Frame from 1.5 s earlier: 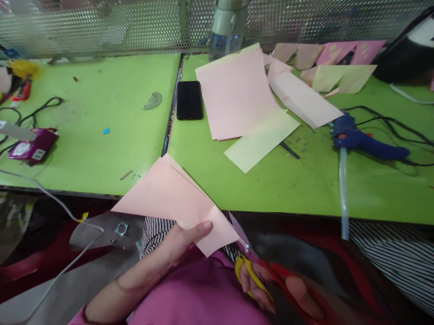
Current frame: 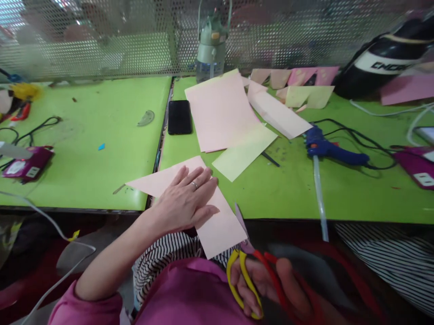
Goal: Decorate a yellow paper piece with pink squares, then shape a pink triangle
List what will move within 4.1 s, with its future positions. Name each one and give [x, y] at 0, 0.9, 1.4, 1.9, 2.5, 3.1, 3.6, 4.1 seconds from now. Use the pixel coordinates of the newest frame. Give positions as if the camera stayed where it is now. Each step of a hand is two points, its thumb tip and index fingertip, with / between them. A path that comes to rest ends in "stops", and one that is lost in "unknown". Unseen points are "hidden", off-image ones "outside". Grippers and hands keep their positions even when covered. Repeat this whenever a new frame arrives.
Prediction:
pink paper folded into a triangle: [186, 188] [188, 187] [190, 183] [191, 188] [189, 188] [190, 187] [194, 194] [195, 195]
left hand: [220, 211]/[215, 179] [225, 220]/[215, 177] [210, 242]/[224, 194] [202, 222]/[225, 211] [205, 213]/[219, 198] [204, 213]/[218, 199] [209, 244]/[224, 211] [221, 212]/[212, 184]

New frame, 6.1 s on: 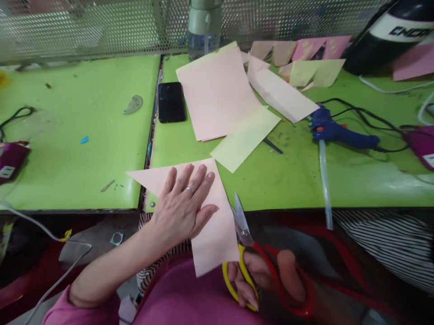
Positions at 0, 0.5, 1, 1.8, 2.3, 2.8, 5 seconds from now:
scissors with red and yellow handles: [254, 250] [251, 239] [255, 241] [261, 245] [276, 250] [295, 256] hidden
pink paper folded into a triangle: [193, 190] [192, 188] [192, 188] [195, 188] [202, 193] [211, 196] [204, 202]
left hand: [215, 206]/[212, 173] [216, 205]/[212, 172] [215, 204]/[211, 171] [191, 225]/[216, 209] [191, 256]/[220, 233] [206, 247]/[239, 232] [220, 188]/[206, 175]
right hand: [287, 244]/[235, 281] [277, 232]/[233, 277] unknown

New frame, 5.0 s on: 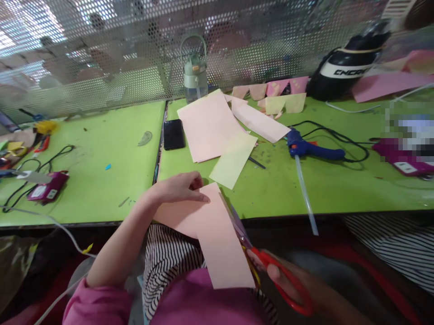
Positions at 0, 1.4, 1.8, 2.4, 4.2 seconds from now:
scissors with red and yellow handles: hidden hidden hidden [332, 169] [256, 123]
pink paper folded into a triangle: [200, 213] [195, 245] [194, 250] [190, 230] [240, 154]
small pink paper offcut: hidden hidden hidden [221, 252] [189, 128]
left hand: [211, 199]/[202, 190] [208, 241]/[211, 236] [213, 243]/[226, 244] [200, 205]/[187, 218] [177, 121]/[174, 112]

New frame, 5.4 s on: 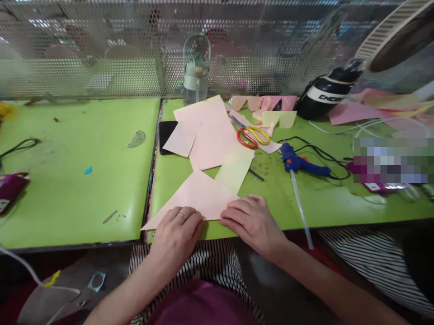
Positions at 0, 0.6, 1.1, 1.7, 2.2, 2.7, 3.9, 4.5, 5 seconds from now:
left hand: [201, 218]/[203, 220] [176, 215]/[173, 218] [165, 216]/[159, 220] [141, 218]/[144, 207] [246, 267]/[223, 207] [186, 272]/[172, 211] [165, 266]/[151, 217] [188, 217]/[191, 214] [190, 213]/[190, 216]
right hand: [222, 216]/[222, 217] [219, 208]/[228, 214] [228, 206]/[237, 212] [244, 202]/[247, 202] [244, 203]/[245, 200] [251, 202]/[248, 199] [238, 241]/[245, 199] [221, 211]/[217, 209] [216, 211]/[217, 210]

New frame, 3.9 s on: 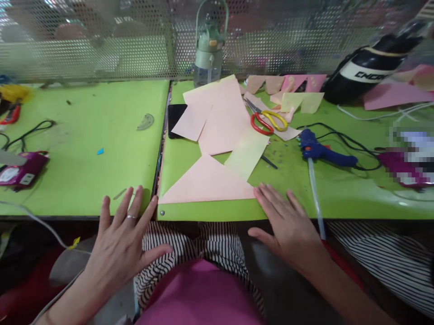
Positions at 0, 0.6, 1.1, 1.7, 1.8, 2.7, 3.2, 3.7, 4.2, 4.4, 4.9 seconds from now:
left hand: [173, 242]/[160, 197] [196, 201]/[199, 198] [198, 196]/[198, 199] [197, 191]/[192, 195] [196, 190]/[191, 194] [175, 194]/[162, 195] [162, 187]/[162, 182] [166, 199]/[193, 189] [243, 243]/[215, 189] [201, 232]/[177, 182] [223, 240]/[206, 190]
right hand: [246, 226]/[256, 185] [230, 196]/[226, 194] [225, 195]/[226, 195] [223, 190]/[230, 194] [222, 189]/[233, 194] [246, 189]/[259, 196] [252, 185]/[257, 185] [253, 194]/[226, 192] [255, 198]/[223, 190] [258, 198]/[223, 189] [227, 205]/[211, 190]

